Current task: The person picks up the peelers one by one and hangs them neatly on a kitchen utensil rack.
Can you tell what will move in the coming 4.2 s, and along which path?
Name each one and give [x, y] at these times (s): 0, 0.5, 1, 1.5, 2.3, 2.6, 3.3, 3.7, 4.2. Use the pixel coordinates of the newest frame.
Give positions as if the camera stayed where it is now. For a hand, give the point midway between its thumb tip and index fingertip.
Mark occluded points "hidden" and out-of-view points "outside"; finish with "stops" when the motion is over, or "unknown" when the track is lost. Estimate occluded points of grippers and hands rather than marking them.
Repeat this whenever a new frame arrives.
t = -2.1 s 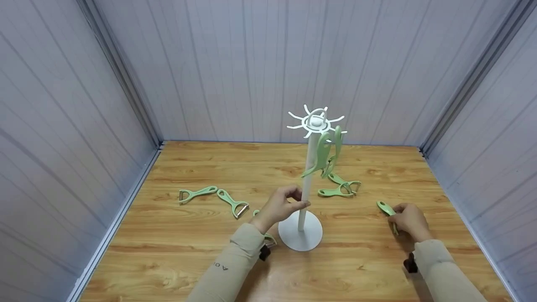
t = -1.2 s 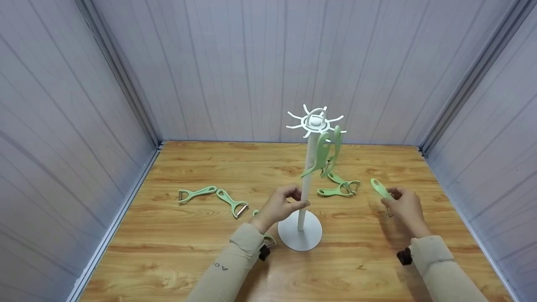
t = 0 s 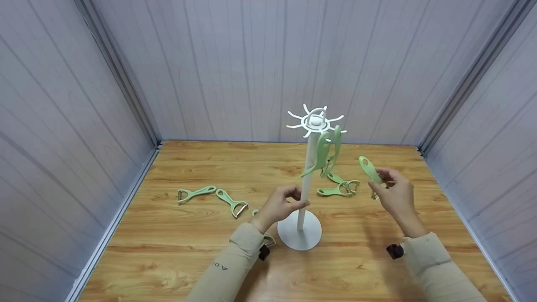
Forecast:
green peeler: [373, 174] [370, 170] [369, 166] [368, 164] [365, 150] [363, 143] [357, 133] [350, 132] [343, 139]
right hand: [369, 174] [367, 171] [365, 167] [363, 165] [361, 152] [359, 145] [357, 133] [350, 132] [341, 137]

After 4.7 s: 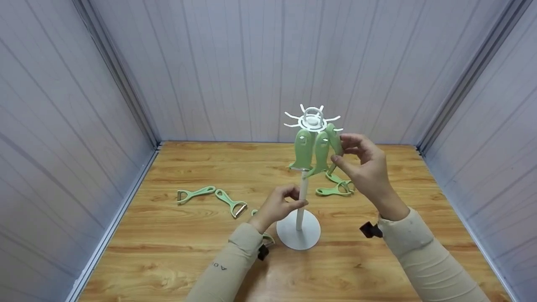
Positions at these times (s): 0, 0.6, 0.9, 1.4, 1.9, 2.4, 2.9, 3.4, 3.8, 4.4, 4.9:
right hand: [333, 147] [326, 154] [332, 155] [344, 160] [345, 169] [341, 178] [338, 180] [336, 178] [336, 174] [333, 176] [326, 184]

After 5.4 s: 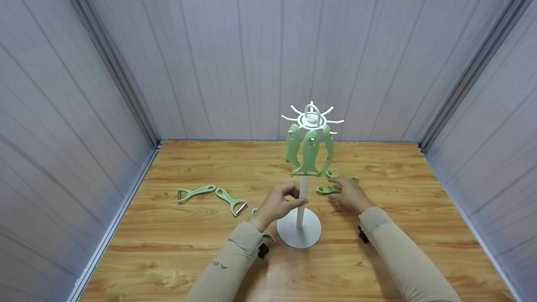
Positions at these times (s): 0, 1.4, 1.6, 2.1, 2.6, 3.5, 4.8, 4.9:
green peeler: [333, 190] [331, 184] [331, 183] [335, 180] [338, 179] [340, 175] [344, 162] [344, 159]
right hand: [325, 186] [327, 185] [329, 184] [332, 181] [333, 179] [332, 171] [334, 156] [335, 154]

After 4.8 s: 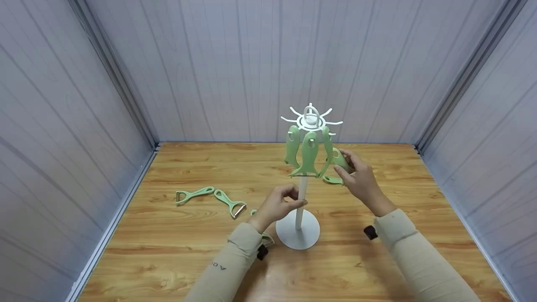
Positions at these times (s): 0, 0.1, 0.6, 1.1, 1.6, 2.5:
green peeler: [342, 163] [342, 160] [346, 151] [351, 143] [355, 137] [347, 134]
right hand: [333, 157] [333, 155] [338, 146] [343, 137] [348, 130] [340, 125]

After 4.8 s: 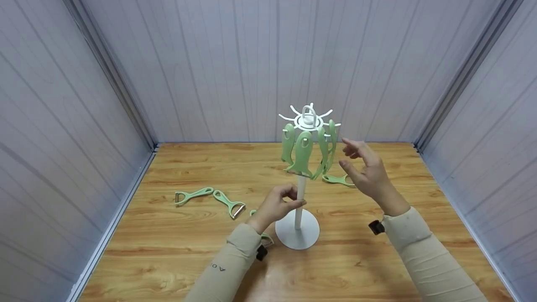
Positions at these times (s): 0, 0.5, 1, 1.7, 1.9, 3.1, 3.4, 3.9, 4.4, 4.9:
right hand: [339, 149] [338, 157] [334, 164] [333, 172] [333, 174] [335, 162] [334, 164] [330, 170] [327, 176] [328, 181]

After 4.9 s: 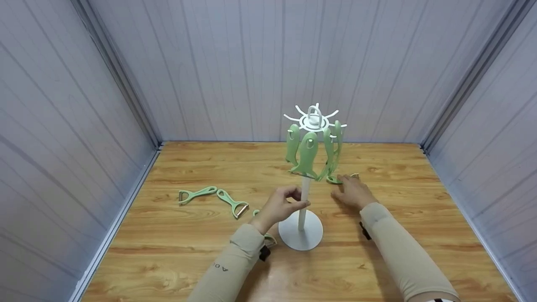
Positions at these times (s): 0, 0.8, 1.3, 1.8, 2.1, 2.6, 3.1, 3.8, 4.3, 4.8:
green peeler: [340, 180] [338, 190] [336, 195] [337, 195] [335, 194] [339, 193] [341, 191] [343, 180] [347, 169] [349, 156]
right hand: [333, 182] [333, 192] [335, 194] [334, 192] [334, 191] [332, 192] [334, 189] [336, 178] [339, 168] [342, 154]

